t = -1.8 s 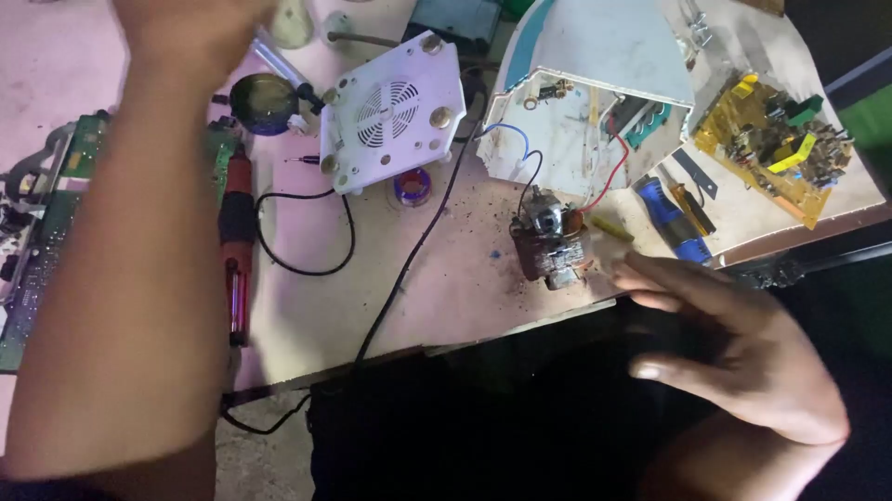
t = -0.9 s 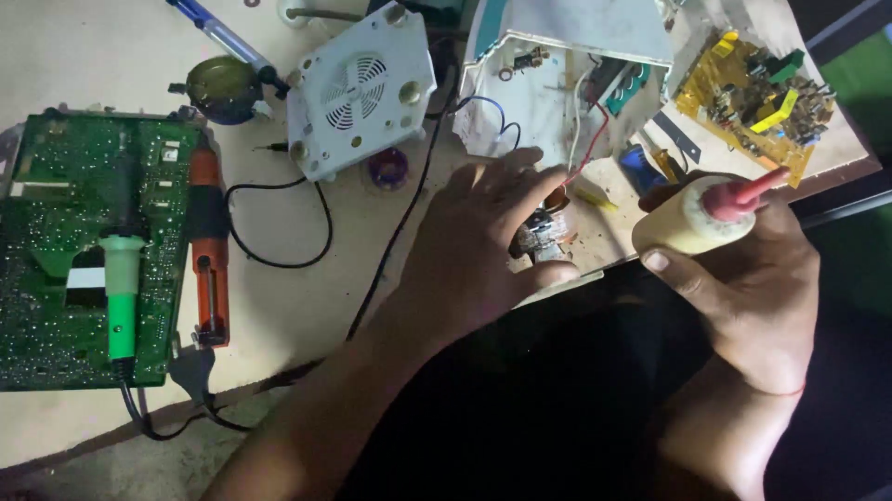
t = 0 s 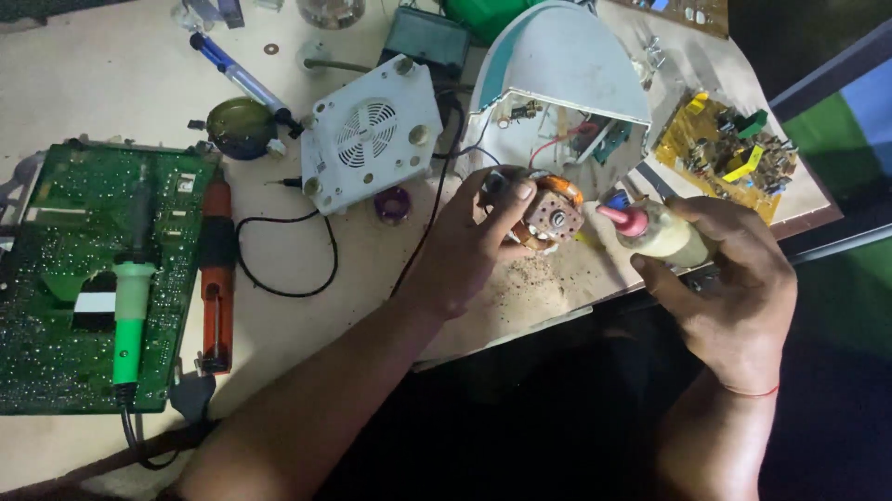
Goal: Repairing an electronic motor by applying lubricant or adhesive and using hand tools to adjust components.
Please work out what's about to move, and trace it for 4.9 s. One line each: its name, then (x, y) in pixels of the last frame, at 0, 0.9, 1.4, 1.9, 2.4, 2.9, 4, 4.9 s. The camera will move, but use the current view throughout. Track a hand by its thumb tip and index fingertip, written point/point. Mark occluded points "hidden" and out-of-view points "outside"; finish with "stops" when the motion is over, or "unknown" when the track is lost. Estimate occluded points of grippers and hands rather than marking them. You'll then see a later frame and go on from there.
oil squeeze bottle with red nozzle: (661, 234) (653, 229) (659, 227) (659, 222) (660, 212) (658, 203) (740, 224) (679, 243)
small electric motor with copper windings: (537, 213) (533, 222) (533, 221) (531, 221) (533, 220) (532, 219) (543, 234) (514, 228)
left hand: (532, 209)/(532, 181) (526, 202)/(528, 191) (522, 199)/(526, 193) (518, 199)/(526, 195) (517, 201)/(526, 194) (516, 198)/(525, 190) (542, 235)/(541, 200) (522, 261)/(543, 216)
right hand: (640, 257)/(676, 211) (650, 248)/(659, 202) (661, 248)/(661, 198) (656, 235)/(659, 187) (665, 220)/(656, 176) (651, 211)/(640, 168) (705, 262)/(764, 196) (652, 285)/(701, 221)

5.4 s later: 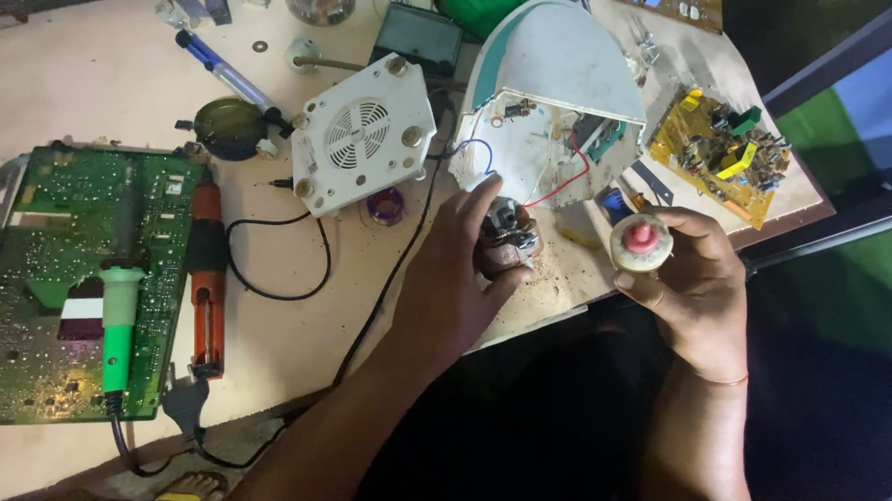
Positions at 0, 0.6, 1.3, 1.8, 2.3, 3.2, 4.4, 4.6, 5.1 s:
oil squeeze bottle with red nozzle: (641, 244) (621, 246) (634, 250) (647, 250) (655, 245) (659, 220) (658, 206) stops
small electric motor with copper windings: (506, 238) (497, 236) (504, 234) (519, 243) (532, 233) (544, 214) stops
left hand: (528, 274)/(495, 183) (527, 269)/(479, 210) (549, 239)/(488, 183) (567, 279)/(489, 170) (581, 271)/(511, 162) (594, 246)/(547, 154) (598, 253)/(539, 138) stops
right hand: (619, 280)/(656, 219) (603, 279)/(635, 220) (617, 283)/(655, 226) (626, 283)/(667, 226) (633, 271)/(672, 221) (644, 236)/(673, 186) (655, 220)/(664, 172) (652, 218)/(665, 171) (643, 208)/(666, 169)

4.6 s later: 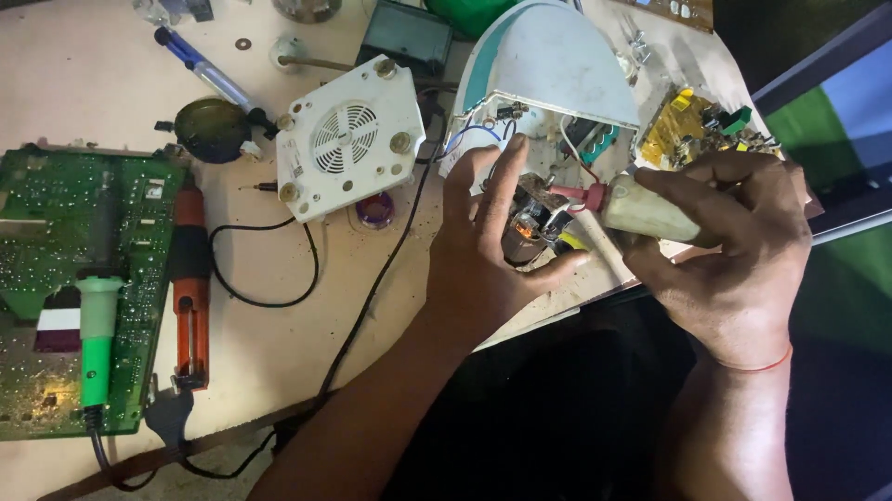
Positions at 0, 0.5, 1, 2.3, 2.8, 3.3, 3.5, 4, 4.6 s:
oil squeeze bottle with red nozzle: (645, 210) (647, 209) (783, 166) (659, 104) stops
small electric motor with copper windings: (531, 223) (532, 222) (527, 217) (534, 226) (531, 228) (539, 211) (539, 210) (540, 210) (551, 211)
left hand: (587, 256)/(522, 147) (586, 257)/(521, 147) (579, 257)/(506, 153) (575, 263)/(537, 197) (573, 261)/(544, 201) (562, 262)/(490, 190) (552, 256)/(501, 187) (518, 235)/(525, 169) (525, 231)/(534, 170)
right hand: (638, 225)/(650, 177) (629, 214)/(652, 175) (740, 192)/(802, 150) (579, 243)/(594, 197) (564, 240)/(560, 206) (550, 218)/(582, 193) (547, 218)/(575, 193) (594, 230)/(602, 204) (593, 225)/(597, 208)

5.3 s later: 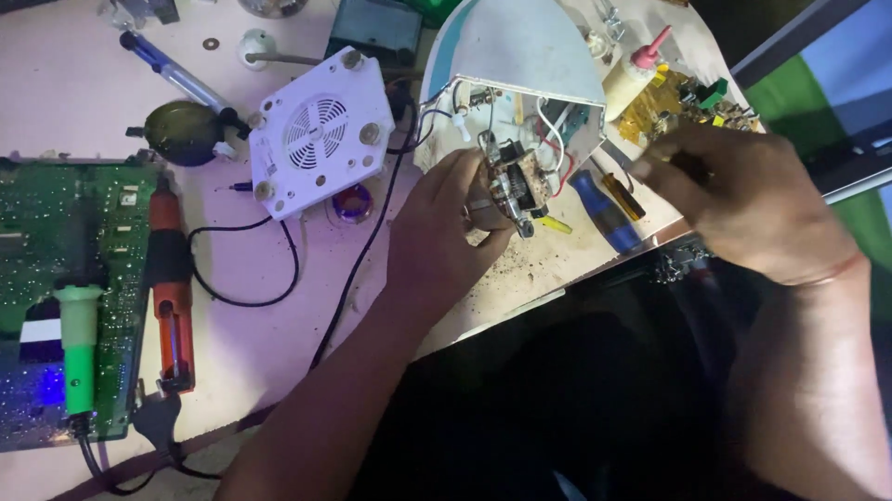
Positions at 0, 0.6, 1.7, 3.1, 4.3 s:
small electric motor with copper windings: (505, 188) (496, 184) (497, 194) (481, 190) (490, 175)
blue-handled screwdriver: (585, 188) (584, 183) (669, 193) (589, 169) (543, 222)
left hand: (500, 225)/(479, 154) (509, 224)/(467, 165) (511, 238)/(464, 177) (504, 225)/(448, 170) (493, 204)/(488, 178)
right hand: (640, 169)/(641, 178) (588, 220)/(605, 203) (685, 259)/(651, 224) (614, 239)/(615, 194) (558, 268)/(546, 248)

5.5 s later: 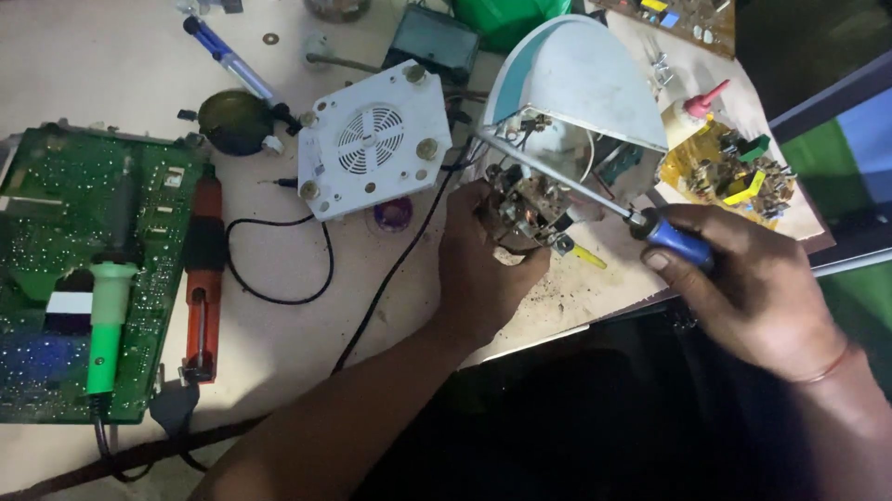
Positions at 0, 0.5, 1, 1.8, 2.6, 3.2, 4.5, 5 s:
small electric motor with copper windings: (524, 209) (520, 210) (547, 226) (520, 241) (526, 224) (528, 203) (529, 210) (523, 216)
blue-handled screwdriver: (634, 218) (654, 206) (642, 206) (602, 210) (628, 280) (718, 359) (679, 352) (695, 247)
left hand: (548, 250)/(495, 189) (541, 247)/(483, 183) (557, 241)/(518, 200) (521, 286)/(491, 222) (526, 260)/(498, 188) (527, 237)/(492, 164) (523, 248)/(489, 170) (536, 260)/(498, 184)
right hand: (659, 263)/(657, 219) (630, 268)/(633, 238) (543, 260)/(593, 225) (541, 283)/(569, 236) (617, 334)/(605, 306) (641, 361)/(634, 334) (614, 347)/(595, 348) (696, 295)/(702, 293)

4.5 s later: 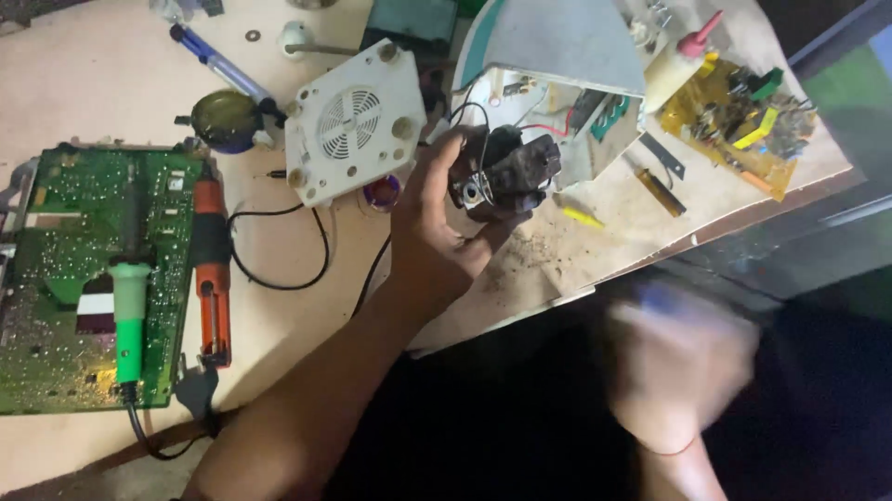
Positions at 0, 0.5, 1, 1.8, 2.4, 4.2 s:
small electric motor with copper windings: (505, 171) (497, 178) (507, 190) stops
blue-handled screwdriver: (669, 302) (695, 194) (639, 179) hidden hidden hidden
left hand: (504, 211)/(457, 134) (513, 221)/(470, 148) (517, 232)/(486, 165) (525, 238)/(496, 162) (522, 240)/(496, 153) (519, 237)/(489, 159)
right hand: (601, 302)/(585, 306) (698, 245)/(705, 242) (633, 221)/(666, 186) (588, 193)/(589, 165) (569, 199)/(576, 187) (551, 173)/(563, 162)

